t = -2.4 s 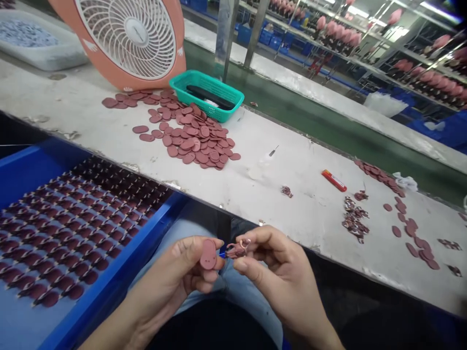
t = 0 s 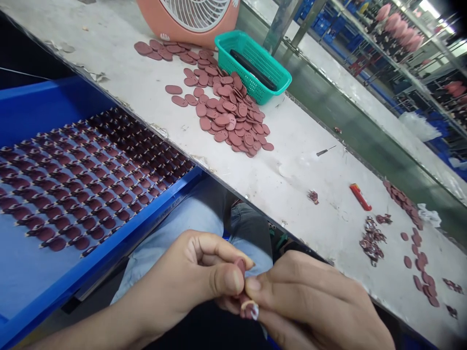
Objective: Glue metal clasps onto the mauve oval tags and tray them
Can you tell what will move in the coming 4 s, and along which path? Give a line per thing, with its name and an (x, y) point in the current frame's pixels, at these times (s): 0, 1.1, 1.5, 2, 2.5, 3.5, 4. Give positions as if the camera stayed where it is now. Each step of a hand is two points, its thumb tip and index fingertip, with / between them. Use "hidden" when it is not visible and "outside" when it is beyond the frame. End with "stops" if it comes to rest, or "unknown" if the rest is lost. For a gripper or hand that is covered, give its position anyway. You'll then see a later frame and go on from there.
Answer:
mauve oval tag: (239, 271) (227, 281) (220, 278) (209, 270) (198, 267) (155, 203) (57, 210)
metal clasp: (249, 307) (235, 273) (229, 268) (220, 262) (213, 256) (168, 214) (105, 212)
left hand: (255, 277)/(252, 277) (234, 241)/(240, 266) (226, 235)/(230, 260) (220, 233)/(223, 255) (215, 234)/(218, 256) (188, 222)/(177, 224) (132, 207)/(133, 215)
right hand: (251, 314)/(237, 294) (242, 277)/(237, 260) (234, 276)/(231, 261) (227, 268)/(220, 258) (225, 265)/(214, 247) (202, 218)/(189, 209) (151, 230)/(137, 223)

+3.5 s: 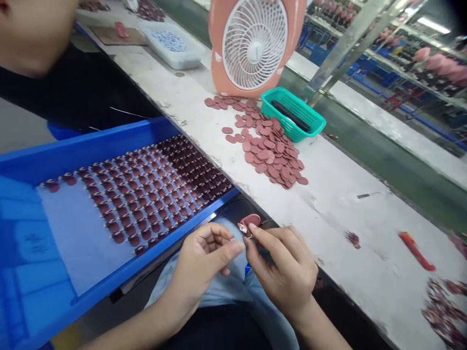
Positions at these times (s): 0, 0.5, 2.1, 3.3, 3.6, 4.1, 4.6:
mauve oval tag: (251, 222) (184, 214) (194, 242) stops
metal clasp: (244, 229) (175, 216) (197, 239) stops
clear needle-tip glue bottle: (339, 201) (339, 201) hidden (424, 319) (407, 323) (388, 313) (396, 320)
left hand: (247, 238)/(230, 238) (201, 218)/(197, 223) (261, 190)/(265, 166) (284, 242)/(276, 229) (291, 254)/(278, 236) (283, 255)/(277, 238) (276, 253)/(274, 237)
right hand: (254, 237)/(250, 228) (212, 239)/(209, 231) unknown

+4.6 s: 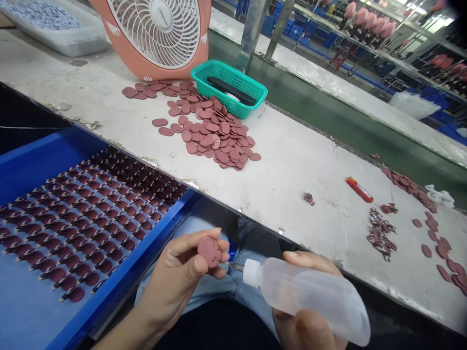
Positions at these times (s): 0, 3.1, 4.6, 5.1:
clear needle-tip glue bottle: (306, 295) (272, 171) stops
mauve oval tag: (209, 252) (207, 222) (199, 278) (188, 291)
metal clasp: hidden (362, 82) (210, 286) (195, 310)
left hand: (208, 256)/(215, 234) (201, 215)/(211, 211) (200, 273)/(213, 277) (188, 295)/(202, 280)
right hand: (297, 317)/(282, 255) (355, 92)/(345, 89) (215, 297)/(207, 294) (205, 313)/(192, 311)

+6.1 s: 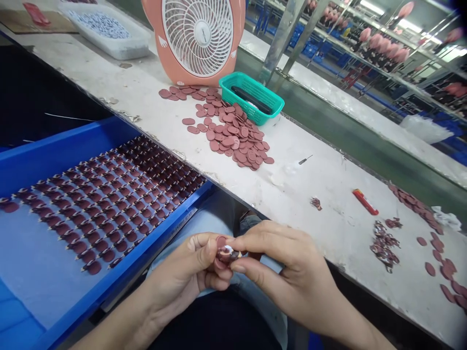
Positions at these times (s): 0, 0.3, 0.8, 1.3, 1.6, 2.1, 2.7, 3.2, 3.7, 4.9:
mauve oval tag: (220, 249) (228, 258) (226, 271) (220, 246) (218, 241) (219, 243) (218, 241) (208, 239) (162, 197) (79, 278)
metal clasp: (230, 253) (238, 273) (235, 273) (233, 273) (227, 248) (225, 249) (222, 241) (207, 241) (132, 202) (76, 282)
left hand: (223, 242)/(227, 260) (229, 256)/(236, 258) (230, 274)/(238, 264) (224, 255)/(234, 248) (222, 238)/(230, 247) (224, 235)/(230, 246) (221, 231)/(226, 239) (207, 226)/(222, 237) (179, 222)/(168, 221) (93, 281)/(98, 284)
right hand: (234, 266)/(226, 250) (243, 278)/(236, 268) unknown

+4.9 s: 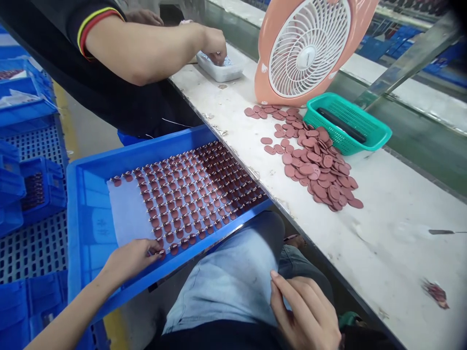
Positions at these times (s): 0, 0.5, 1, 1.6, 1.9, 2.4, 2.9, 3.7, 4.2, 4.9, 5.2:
clear needle-tip glue bottle: (407, 232) (407, 232) (397, 230) (430, 271) (465, 297) (389, 299) (377, 303) (386, 327) outside outside outside
mauve oval tag: (161, 253) (177, 255) (177, 255) (177, 255) (177, 255) (177, 255) (177, 255) (177, 255) (177, 255) hidden hidden
metal clasp: (154, 251) hidden hidden hidden hidden (245, 286) (245, 286) (245, 286) (245, 286) hidden hidden
mauve oval tag: hidden hidden hidden (326, 202) (337, 205) (333, 237) (326, 285) (215, 234) (280, 263) (345, 298) (354, 302)
right hand: (277, 279)/(273, 277) (340, 284)/(357, 281) (379, 225)/(402, 216) (403, 263)/(403, 249) (430, 275)/(418, 263) (376, 298)/(350, 314) (344, 278)/(342, 269) (345, 300)/(350, 288) outside/(384, 314) outside outside

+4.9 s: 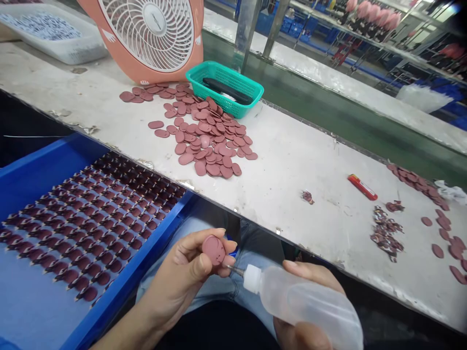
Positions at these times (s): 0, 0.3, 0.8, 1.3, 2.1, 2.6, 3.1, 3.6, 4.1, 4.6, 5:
clear needle-tip glue bottle: (306, 304) (299, 300) (304, 304) (299, 299) (294, 288) (272, 177) (264, 178) stops
mauve oval tag: (213, 250) (214, 250) (210, 250) (211, 252) (212, 252) hidden hidden hidden (225, 265) (221, 267) (218, 268)
metal clasp: (307, 196) (307, 196) (307, 196) (307, 196) (307, 196) (307, 196) (315, 189) (307, 212) (241, 255) (234, 263) (231, 267)
right hand: (320, 329)/(297, 271) (299, 332)/(286, 268) (304, 325)/(290, 266) (297, 313)/(287, 265) (287, 293)/(284, 258) (263, 185)/(264, 169) (309, 184)/(309, 188) (314, 214)/(300, 202) (242, 271)/(241, 255) (234, 277)/(235, 270) (232, 279)/(229, 272)

